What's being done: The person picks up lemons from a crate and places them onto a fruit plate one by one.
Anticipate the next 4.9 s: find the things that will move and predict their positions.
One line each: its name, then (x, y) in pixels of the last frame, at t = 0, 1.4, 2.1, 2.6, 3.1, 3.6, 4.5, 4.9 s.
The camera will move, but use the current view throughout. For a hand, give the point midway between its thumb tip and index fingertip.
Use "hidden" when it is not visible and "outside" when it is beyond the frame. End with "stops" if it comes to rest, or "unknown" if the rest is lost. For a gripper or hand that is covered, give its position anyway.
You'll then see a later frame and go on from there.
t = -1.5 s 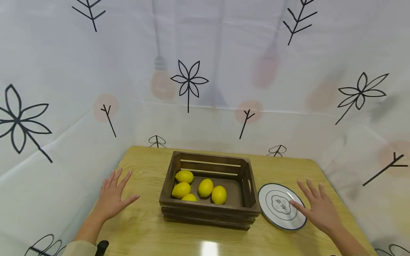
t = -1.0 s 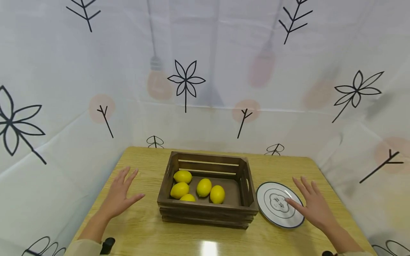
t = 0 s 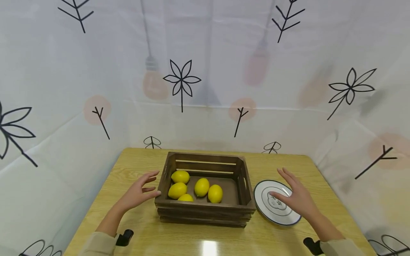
right hand: (281, 182) (267, 174) (260, 170) (255, 168) (252, 166) (248, 165) (237, 161) (231, 160)

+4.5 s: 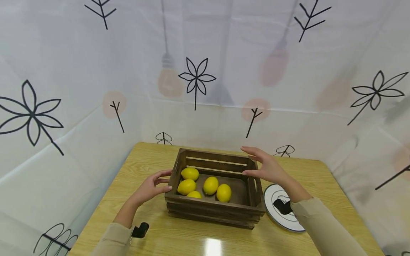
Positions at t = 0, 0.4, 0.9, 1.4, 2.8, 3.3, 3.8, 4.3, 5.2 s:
yellow lemon: (224, 193) (224, 193) (224, 193) (224, 193) (224, 193) (224, 193) (226, 195) (219, 187) (214, 168)
right hand: (249, 162) (242, 161) (236, 160) (228, 159) (223, 179) (227, 190) (231, 200) (224, 189) (218, 169)

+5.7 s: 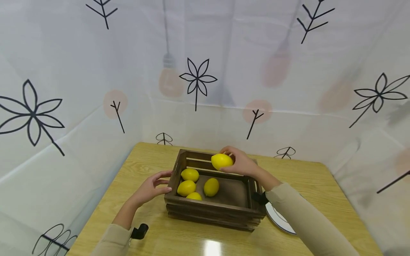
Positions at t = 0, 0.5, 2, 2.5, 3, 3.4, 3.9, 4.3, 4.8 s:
yellow lemon: (222, 161) (229, 159) (259, 160) (269, 164) (276, 167) (278, 171) (278, 175) (281, 180) (282, 187)
right hand: (225, 163) (233, 159) (263, 160) (272, 164) (279, 167) (283, 170) (283, 175) (285, 181) (286, 187)

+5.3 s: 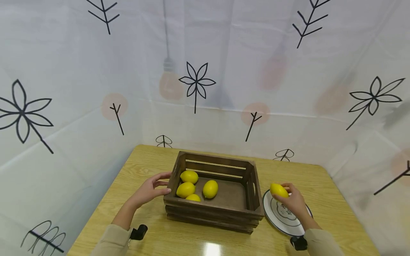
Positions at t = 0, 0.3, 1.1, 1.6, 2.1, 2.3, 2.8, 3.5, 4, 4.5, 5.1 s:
yellow lemon: (279, 192) (279, 194) (279, 196) (285, 198) stops
right hand: (284, 193) (283, 195) (285, 197) (292, 193) (289, 188) (287, 185) (279, 177) (266, 167) (258, 161) (250, 156) (245, 152)

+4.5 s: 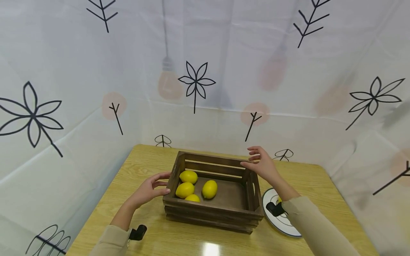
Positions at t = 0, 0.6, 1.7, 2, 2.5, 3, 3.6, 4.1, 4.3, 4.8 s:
yellow lemon: (209, 189) (209, 189) (209, 189) (209, 189) (209, 189) (209, 189) (209, 191) (207, 190) (205, 187) (204, 178)
right hand: (250, 156) (245, 152) (227, 154) (219, 159) (212, 170) (213, 181) (214, 191) (213, 191) (211, 188) (209, 179)

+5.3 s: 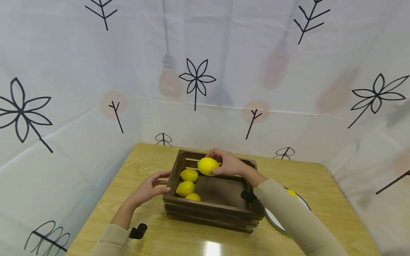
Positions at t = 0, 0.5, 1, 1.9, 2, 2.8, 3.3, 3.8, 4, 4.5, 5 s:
yellow lemon: (208, 166) (217, 161) (224, 162) (243, 165) (246, 165) (263, 165) (272, 168) (281, 169) (285, 171) (296, 175) (302, 181)
right hand: (213, 167) (222, 161) (230, 162) (250, 165) (252, 165) (270, 165) (278, 168) (289, 168) (293, 169) (305, 174) (310, 181)

